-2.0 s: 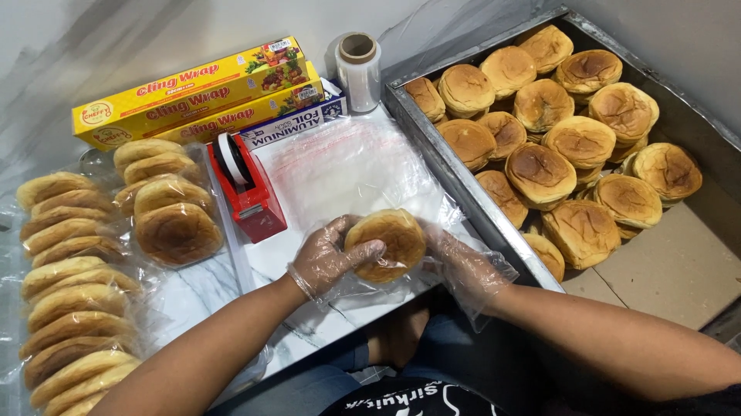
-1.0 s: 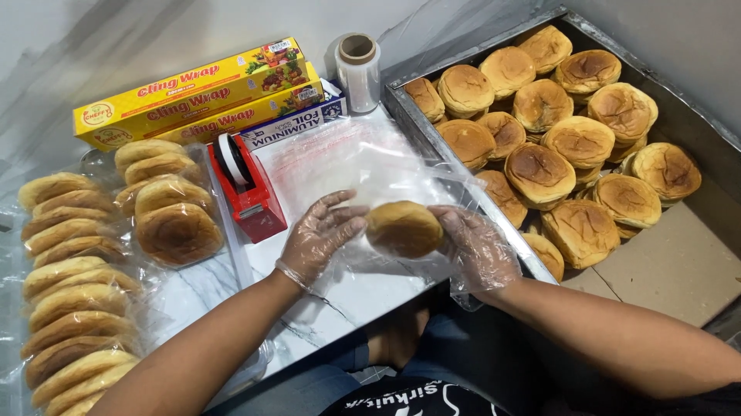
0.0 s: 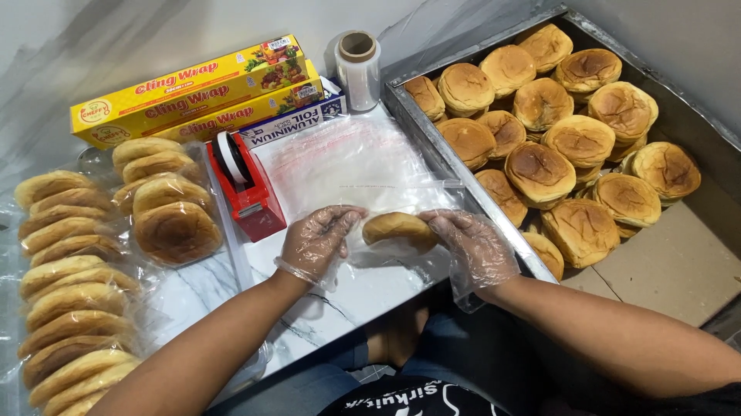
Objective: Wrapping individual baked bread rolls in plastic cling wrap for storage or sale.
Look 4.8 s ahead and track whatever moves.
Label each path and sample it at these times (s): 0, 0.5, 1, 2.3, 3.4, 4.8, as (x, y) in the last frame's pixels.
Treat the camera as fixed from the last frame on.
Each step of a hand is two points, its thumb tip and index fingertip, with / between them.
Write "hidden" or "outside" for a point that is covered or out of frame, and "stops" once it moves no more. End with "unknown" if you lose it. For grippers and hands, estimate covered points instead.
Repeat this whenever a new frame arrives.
golden bread roll in clear wrapper: (399, 230) (391, 235) (389, 242) (391, 251) (396, 235) (381, 258)
left hand: (354, 212)/(357, 209) (357, 212)/(354, 215) (352, 220)/(340, 229) (351, 234)/(346, 215) (363, 222)/(344, 197) (383, 263)/(385, 235)
right hand: (440, 211)/(431, 208) (438, 213)/(435, 220) (441, 220)/(445, 242) (437, 246)/(427, 225) (423, 255)/(417, 233) (409, 257)/(405, 230)

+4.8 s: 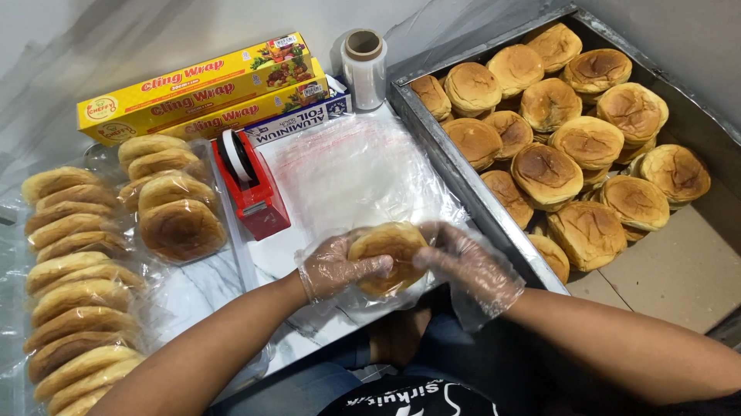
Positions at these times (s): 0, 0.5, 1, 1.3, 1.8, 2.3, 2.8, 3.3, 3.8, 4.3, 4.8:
golden bread roll in clear wrapper: (388, 258) (395, 274) (358, 206) (261, 148) (167, 237) (197, 260) (191, 253) (187, 241) stops
left hand: (389, 263)/(391, 234) (396, 278)/(398, 252) (365, 221)/(349, 181) (286, 171)/(243, 126) (166, 269)/(158, 241) (183, 283)/(167, 275) (186, 263)/(173, 237) (211, 280)/(206, 283) (313, 219)/(296, 191) (348, 229)/(337, 205) (353, 229)/(346, 222)
right hand: (416, 257)/(411, 230) (449, 223)/(431, 228) (470, 207)/(443, 210) (466, 209)/(444, 211) (455, 219)/(442, 222) (442, 226)/(437, 233) (440, 230)/(433, 237) (439, 231)/(436, 235) stops

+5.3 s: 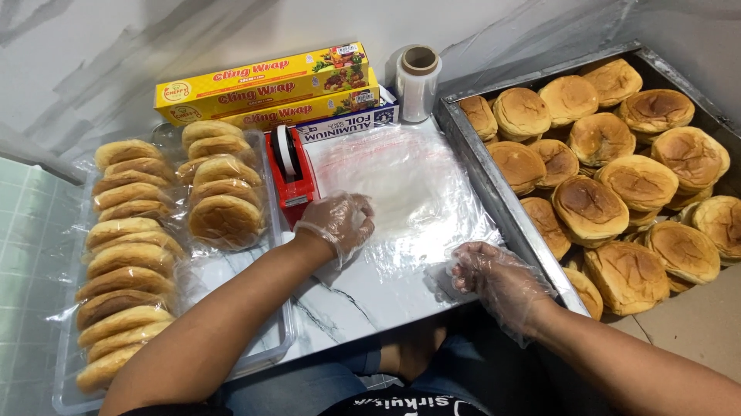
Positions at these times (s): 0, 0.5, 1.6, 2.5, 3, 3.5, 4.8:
clear plastic bag: hidden (419, 227) (422, 272) (402, 311) (404, 316) (398, 321) (406, 318)
left hand: (370, 221)/(366, 218) (383, 232)/(387, 229) (399, 246)/(395, 230) (385, 267)/(372, 267) (390, 280)/(374, 278) (380, 267)/(366, 268) (397, 275)/(405, 246)
right hand: (459, 255)/(458, 253) (497, 224)/(452, 229) (451, 269)/(460, 234) (453, 282)/(459, 294) (459, 287)/(447, 290) (456, 307)/(478, 313) (432, 285)/(422, 268)

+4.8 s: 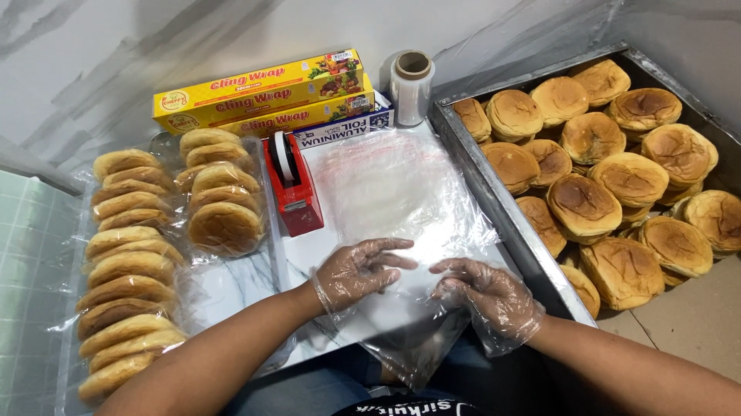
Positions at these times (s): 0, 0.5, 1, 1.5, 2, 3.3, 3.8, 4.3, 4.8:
clear plastic bag: (415, 318) (413, 319) (412, 318) (408, 324) (408, 333) (393, 337) (394, 348) (395, 327) (417, 313)
left hand: (405, 276)/(411, 247) (409, 277)/(411, 259) (410, 283)/(406, 266) (404, 281)/(419, 271) (410, 285)/(426, 282) (411, 288)/(418, 285) (417, 302)/(419, 300) (408, 279)/(405, 273) (387, 251)/(383, 237)
right hand: (439, 285)/(428, 268) (434, 311)/(433, 283) (435, 287)/(436, 263) (431, 301)/(426, 273) (428, 304)/(421, 287) (424, 349)/(409, 339) (431, 356)/(397, 343) (427, 349)/(401, 323) (439, 280)/(437, 254)

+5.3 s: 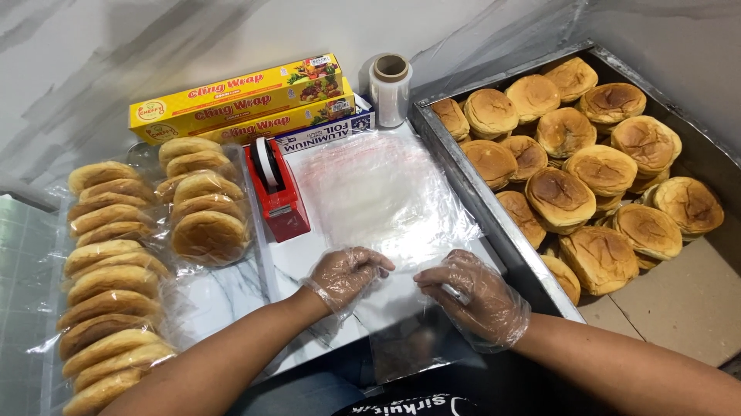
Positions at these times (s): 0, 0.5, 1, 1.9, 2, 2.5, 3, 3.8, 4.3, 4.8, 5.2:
clear plastic bag: (405, 314) (399, 289) (397, 224) (397, 271) (397, 272) (400, 260) (400, 245) (397, 227) stops
left hand: (377, 269)/(389, 266) (379, 261)/(386, 251) (351, 232)/(354, 210) (405, 322)/(424, 315) (405, 328)/(425, 322) (393, 285)/(411, 263) (392, 295)/(390, 267) (366, 269)/(387, 239) (362, 264)/(392, 243) (365, 260)/(388, 241) (364, 263)/(382, 234)
right hand: (425, 289)/(420, 279) (428, 293)/(413, 286) (428, 288)/(433, 266) (423, 310)/(396, 277) (419, 311)/(401, 267) (415, 311)/(402, 276) (432, 356)/(401, 354) (460, 318)/(434, 290) (678, 180)/(682, 171) (647, 230)/(678, 220) (623, 231)/(677, 229)

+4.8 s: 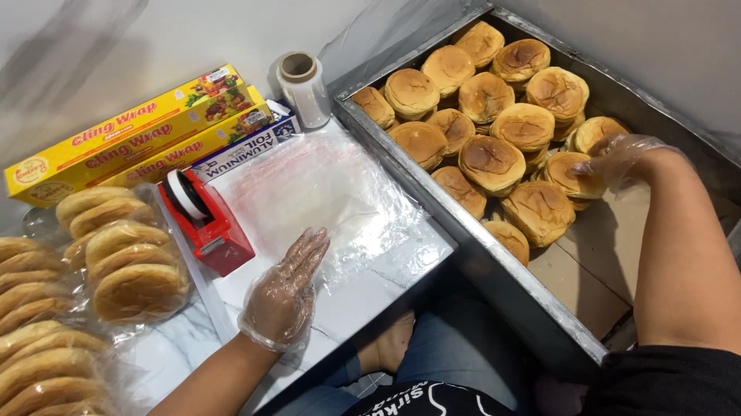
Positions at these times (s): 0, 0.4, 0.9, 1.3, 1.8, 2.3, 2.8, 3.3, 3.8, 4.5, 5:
clear plastic bag: (333, 229) (333, 229) (333, 229) (340, 235) (347, 250) (345, 247) (351, 246) (345, 243) (352, 249) (347, 246) (325, 242)
golden bread roll with cracked top: (575, 173) (567, 165) (476, 164) (363, 267) (350, 246) (352, 247) (351, 255) (348, 249) (348, 251) (339, 251) (316, 248)
left hand: (308, 271)/(326, 246) (305, 275)/(318, 241) (295, 269)/(313, 236) (314, 273)/(332, 241) (352, 298)/(372, 270) (362, 324)/(387, 293) (367, 294)/(350, 231) (366, 285)/(355, 242) (342, 277)/(299, 214) (341, 274)/(333, 247) (331, 261)/(307, 233)
right hand: (570, 173)/(595, 157) (549, 180)/(595, 166) (492, 154)/(490, 134) (379, 258)/(374, 247) (384, 254)/(371, 228) (390, 258)/(376, 237) (384, 267)/(374, 239) (386, 257)/(376, 227) (391, 261)/(375, 225) (394, 255)/(391, 222) (379, 266)/(366, 237)

